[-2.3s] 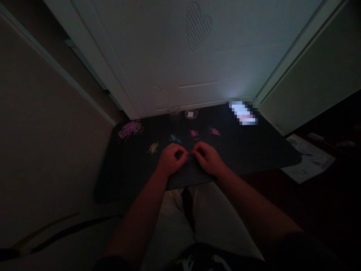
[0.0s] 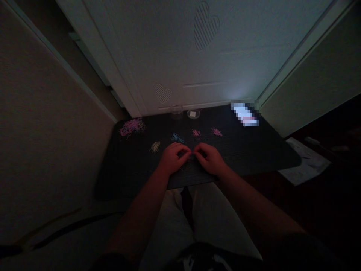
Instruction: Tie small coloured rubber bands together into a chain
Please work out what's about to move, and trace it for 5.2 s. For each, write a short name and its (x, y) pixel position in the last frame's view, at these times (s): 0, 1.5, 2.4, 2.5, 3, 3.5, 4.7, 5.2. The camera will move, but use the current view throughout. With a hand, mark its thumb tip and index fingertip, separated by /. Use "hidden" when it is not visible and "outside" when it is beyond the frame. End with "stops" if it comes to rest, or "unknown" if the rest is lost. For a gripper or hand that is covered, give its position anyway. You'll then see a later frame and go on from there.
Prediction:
small pink rubber band: hidden hidden hidden hidden hidden hidden (189, 152) (184, 145)
left hand: (190, 153)/(190, 154) (188, 152)/(187, 153) (189, 153)/(188, 153) (188, 152)/(188, 152) (185, 149)/(183, 149) (189, 153)/(188, 154) (187, 151)/(187, 152) (182, 147)/(182, 148)

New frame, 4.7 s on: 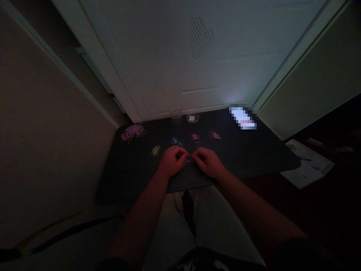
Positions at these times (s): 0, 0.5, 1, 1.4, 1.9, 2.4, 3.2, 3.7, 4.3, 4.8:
blue knotted rubber bands: (190, 155) (194, 152) hidden hidden hidden hidden (183, 148) stops
small pink rubber band: (189, 155) (184, 149) (179, 148) (197, 137) (197, 135) hidden hidden hidden hidden hidden
left hand: (187, 155)/(187, 156) (182, 150)/(182, 151) (177, 150)/(177, 148) (196, 138)/(196, 137) (196, 136)/(197, 136) (185, 131)/(186, 131) (181, 150)/(185, 145) (181, 148)/(182, 147) stops
right hand: (194, 158)/(193, 160) (195, 156)/(195, 157) (194, 157)/(193, 155) (193, 155)/(193, 154) (194, 155)/(192, 156) (196, 154)/(195, 156) (184, 150)/(185, 153) (184, 152)/(182, 146) (183, 150)/(184, 150) (185, 147)/(186, 147)

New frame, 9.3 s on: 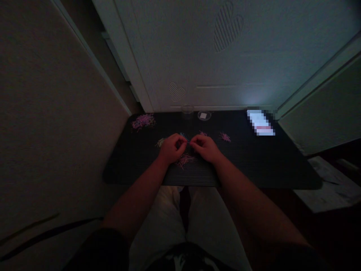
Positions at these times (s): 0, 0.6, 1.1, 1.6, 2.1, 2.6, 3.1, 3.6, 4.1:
right hand: (190, 144)/(191, 146) (191, 141)/(191, 145) (190, 146)/(190, 147) (190, 148)/(194, 149) (189, 148)/(196, 148) (190, 144)/(194, 146) (195, 138)/(197, 141) (191, 147)/(191, 141) (192, 143)/(194, 144)

